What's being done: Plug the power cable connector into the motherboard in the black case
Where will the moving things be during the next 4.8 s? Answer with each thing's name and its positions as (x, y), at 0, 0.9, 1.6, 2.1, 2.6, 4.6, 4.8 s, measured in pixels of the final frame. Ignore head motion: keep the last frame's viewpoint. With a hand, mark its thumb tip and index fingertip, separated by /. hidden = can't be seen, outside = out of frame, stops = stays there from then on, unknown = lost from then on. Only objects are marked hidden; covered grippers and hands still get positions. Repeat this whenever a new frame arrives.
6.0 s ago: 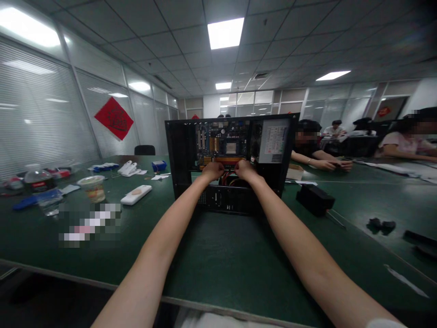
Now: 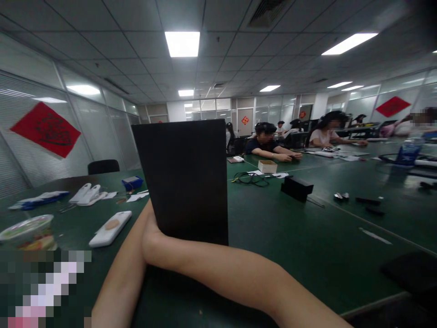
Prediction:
black computer case: hidden (211, 176) (226, 171) (229, 167) (224, 171) (218, 170) (218, 170)
power cable connector with colored wires: hidden hidden (229, 180) (229, 180) (229, 180) (208, 185) (211, 178)

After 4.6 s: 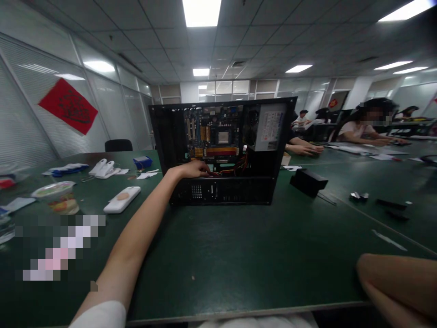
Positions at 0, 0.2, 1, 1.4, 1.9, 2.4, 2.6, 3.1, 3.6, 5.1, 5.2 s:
power cable connector with colored wires: (211, 169) (213, 162) (226, 149) (221, 160) (218, 159) (222, 155) (221, 154) (232, 133) (224, 139) (226, 162) (226, 161)
left hand: (208, 176)/(210, 176) (212, 166)/(212, 166) (224, 172)/(232, 151) (223, 178)/(236, 155) (221, 172)/(232, 153) (221, 169)/(234, 146) (220, 166)/(233, 143) (225, 145)/(224, 137) (219, 148)/(219, 146) (217, 163)/(218, 164) (217, 163)/(217, 164)

